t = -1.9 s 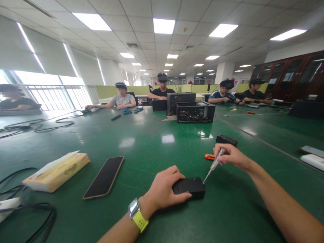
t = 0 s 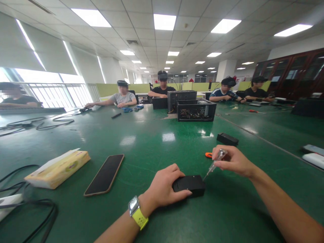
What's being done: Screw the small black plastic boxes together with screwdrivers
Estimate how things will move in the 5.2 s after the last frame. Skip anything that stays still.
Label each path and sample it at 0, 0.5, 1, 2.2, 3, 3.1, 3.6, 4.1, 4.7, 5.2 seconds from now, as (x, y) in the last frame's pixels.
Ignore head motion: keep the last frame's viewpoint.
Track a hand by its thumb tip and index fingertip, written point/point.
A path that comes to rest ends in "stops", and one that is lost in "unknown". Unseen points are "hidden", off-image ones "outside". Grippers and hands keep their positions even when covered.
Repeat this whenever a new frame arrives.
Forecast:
small black plastic box: (189, 186) (189, 186) (188, 186) (190, 186) (210, 158) (228, 140) (251, 148) (247, 149) stops
small black plastic box: (228, 139) (228, 139) (228, 139) (228, 139) (228, 139) (228, 139) (228, 139) (225, 140) (185, 166) (181, 181)
slim clear silver screwdriver: (215, 165) (215, 178) (218, 173) hidden hidden hidden hidden hidden hidden (201, 156)
left hand: (191, 195)/(186, 181) (190, 194)/(186, 181) (190, 195)/(185, 181) (190, 197)/(188, 181) (183, 178)/(180, 161) (182, 177)/(180, 162) (182, 177)/(182, 168) (183, 179)/(182, 172) (183, 179)/(178, 158) (183, 185)/(182, 172)
right hand: (214, 165)/(214, 162) (220, 184)/(220, 181) (221, 174)/(222, 176) (200, 180)/(203, 176) (219, 163)/(217, 158) (236, 145)/(237, 144) (252, 146)/(263, 150) (227, 139)/(237, 141) (196, 165)/(198, 157) (198, 167)/(196, 161)

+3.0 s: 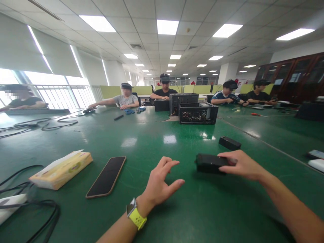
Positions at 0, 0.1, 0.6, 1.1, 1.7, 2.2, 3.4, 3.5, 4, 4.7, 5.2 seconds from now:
small black plastic box: (213, 163) (231, 146) (253, 153) (249, 154) stops
small black plastic box: (230, 143) (230, 143) (230, 143) (227, 144) (187, 170) (183, 185) stops
slim clear silver screwdriver: hidden hidden hidden hidden hidden (202, 160) (199, 167) stops
orange and black screwdriver: (217, 162) (217, 162) (217, 162) (217, 162) hidden hidden (213, 157) (209, 157) (204, 154) (200, 157) (200, 157)
left hand: (184, 182)/(181, 164) (184, 181)/(182, 165) (184, 181)/(183, 171) (185, 183)/(183, 176) (185, 183)/(180, 161) (184, 189)/(183, 175) (185, 187)/(184, 175) stops
right hand: (221, 167)/(219, 162) (238, 150)/(239, 148) (254, 150)/(266, 154) (229, 143)/(239, 145) (198, 169)/(200, 161) (200, 170)/(198, 165) (216, 148)/(211, 137) (213, 150)/(210, 137) (211, 149)/(213, 137) (208, 152)/(210, 140) (208, 152)/(210, 140)

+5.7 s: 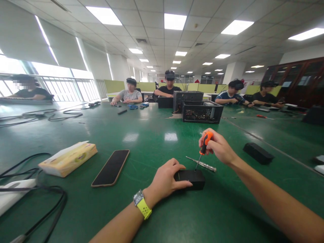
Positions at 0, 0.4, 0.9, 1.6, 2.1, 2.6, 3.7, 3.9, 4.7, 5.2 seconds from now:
right hand: (207, 146)/(204, 139) (200, 137)/(202, 139) (204, 138)/(203, 136) (200, 137)/(199, 136) (200, 139)/(199, 138) (202, 139)/(200, 138) (203, 137)/(197, 132) (202, 138)/(196, 133) (202, 137)/(197, 131) (204, 136)/(199, 132)

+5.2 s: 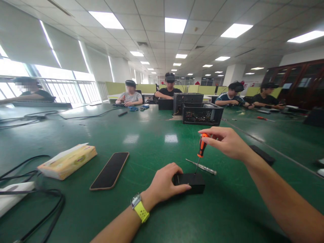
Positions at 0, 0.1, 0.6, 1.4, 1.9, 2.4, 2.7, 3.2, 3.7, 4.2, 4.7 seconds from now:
orange and black screwdriver: (201, 153) (201, 152) (202, 153) (201, 153) (201, 154) (201, 154) (201, 153) (200, 153) (199, 157) (196, 160) (195, 159)
right hand: (203, 139)/(198, 135) (204, 139)/(198, 134) (204, 139)/(198, 135) (202, 140)/(197, 136) (201, 141)/(197, 135) (202, 141)/(197, 137) (205, 141)/(198, 135) (200, 142)/(196, 136) (200, 141)/(197, 137) (197, 146)/(193, 142) (197, 143)/(191, 138)

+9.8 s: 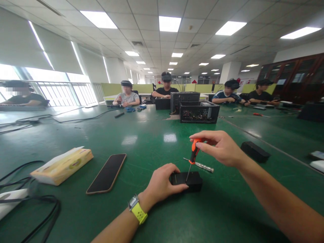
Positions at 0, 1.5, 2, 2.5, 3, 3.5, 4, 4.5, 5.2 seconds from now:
slim clear silver screwdriver: (200, 165) (200, 165) (200, 165) (214, 155) (214, 163) (214, 164) (215, 168) (209, 176) (205, 164)
orange and black screwdriver: (192, 159) (228, 176) stops
right hand: (196, 144)/(189, 140) (206, 159)/(212, 160) (204, 170)/(207, 166) (217, 149)/(217, 153) (216, 156)/(216, 158) (215, 157)/(214, 159) (218, 167)/(214, 169) (213, 179)/(208, 179) (204, 163)/(205, 160)

